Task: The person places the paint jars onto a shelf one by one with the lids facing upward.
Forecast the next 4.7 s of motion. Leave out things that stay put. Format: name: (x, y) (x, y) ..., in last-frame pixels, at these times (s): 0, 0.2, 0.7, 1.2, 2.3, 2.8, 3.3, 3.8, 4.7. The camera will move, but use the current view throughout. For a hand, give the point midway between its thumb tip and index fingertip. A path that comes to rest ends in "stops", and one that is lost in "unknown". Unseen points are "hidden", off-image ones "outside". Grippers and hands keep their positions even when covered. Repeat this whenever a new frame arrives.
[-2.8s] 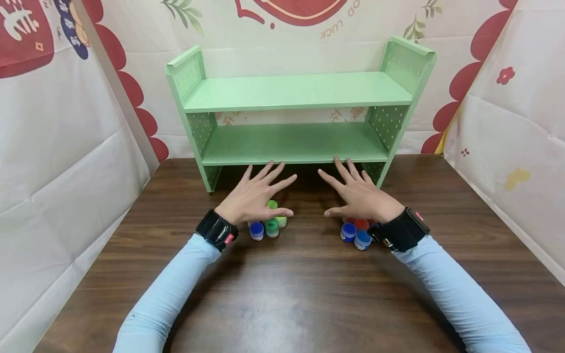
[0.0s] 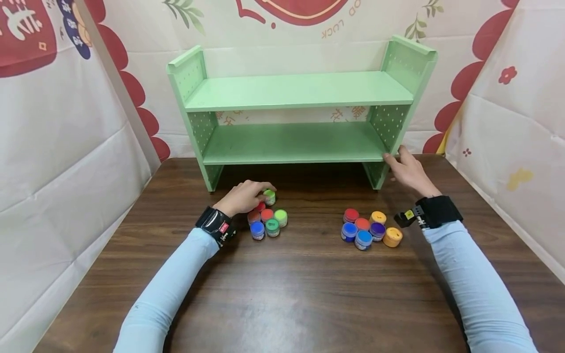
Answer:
lime green paint jar: (269, 196) (269, 197) (269, 190) (275, 179) (242, 116) (209, 91) stops
left hand: (281, 195) (280, 194) (281, 187) (287, 175) (250, 108) (218, 84) (218, 86) (215, 85) (276, 190)

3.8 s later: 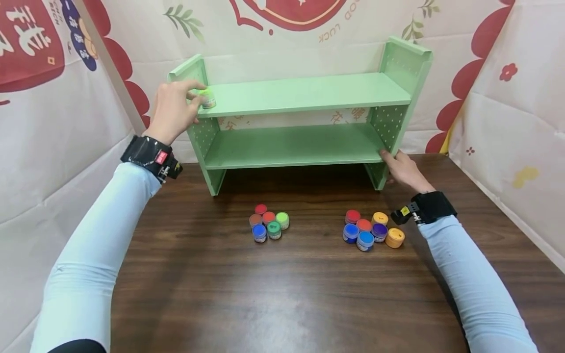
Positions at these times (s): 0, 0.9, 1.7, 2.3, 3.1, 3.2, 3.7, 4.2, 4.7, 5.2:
dark red paint jar: (261, 210) (261, 210) (263, 205) (263, 203) (263, 202) (263, 202) (263, 202) (264, 200) (262, 193) (256, 173)
left hand: (215, 92) (276, 192) (272, 201) (274, 200) (274, 200) (274, 200) (275, 200) (274, 197) (273, 188) (266, 168)

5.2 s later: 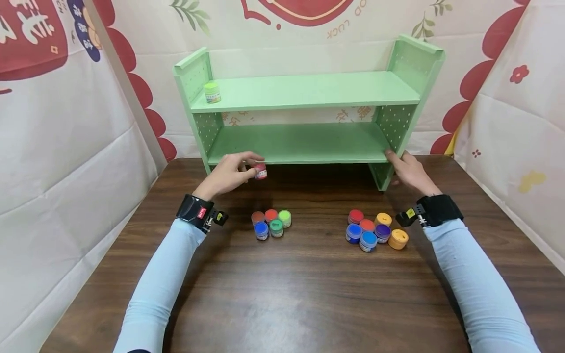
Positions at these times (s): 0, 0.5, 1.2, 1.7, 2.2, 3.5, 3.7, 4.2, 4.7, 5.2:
dark red paint jar: (260, 171) (241, 109) (231, 97) (234, 93) stops
left hand: (270, 165) (246, 107) (241, 92) (249, 92) (248, 117) (280, 199) (277, 209) (275, 213) (274, 215) (275, 206)

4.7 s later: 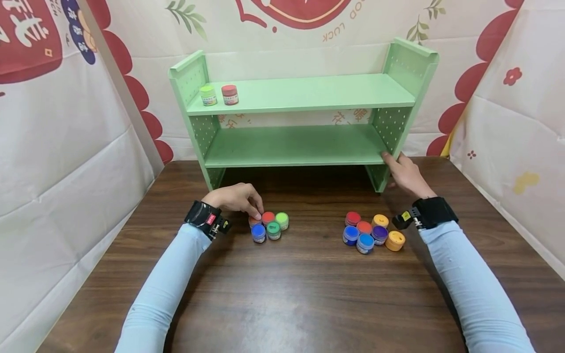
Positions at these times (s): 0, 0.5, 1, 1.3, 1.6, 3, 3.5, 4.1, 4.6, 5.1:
brown paint jar: (255, 221) (256, 212) (257, 210) (257, 207) (257, 206) (259, 185) (255, 151) (253, 100) (254, 97) (255, 95)
left hand: (270, 217) (271, 208) (271, 205) (270, 202) (269, 204) (270, 182) (265, 148) (264, 92) (265, 91) (266, 88)

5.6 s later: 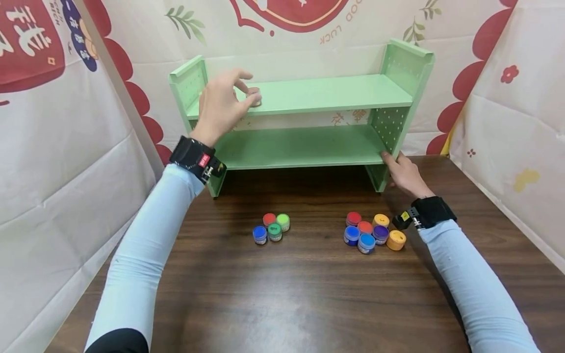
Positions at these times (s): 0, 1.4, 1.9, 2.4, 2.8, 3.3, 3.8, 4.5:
bright red paint jar: (269, 220) (269, 220) (269, 220) (269, 220) (269, 219) (268, 212) stops
left hand: (265, 87) (283, 209) (285, 215) (292, 214) (283, 217) (279, 208) stops

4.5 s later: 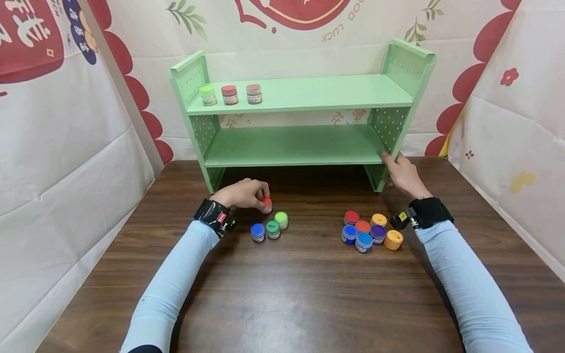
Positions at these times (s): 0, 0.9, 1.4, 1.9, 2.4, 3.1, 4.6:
bright red paint jar: (266, 206) (267, 203) (267, 192) (270, 168) (264, 123) (268, 97) (277, 92)
left hand: (276, 205) (278, 199) (279, 188) (281, 165) (275, 118) (280, 95) (290, 91)

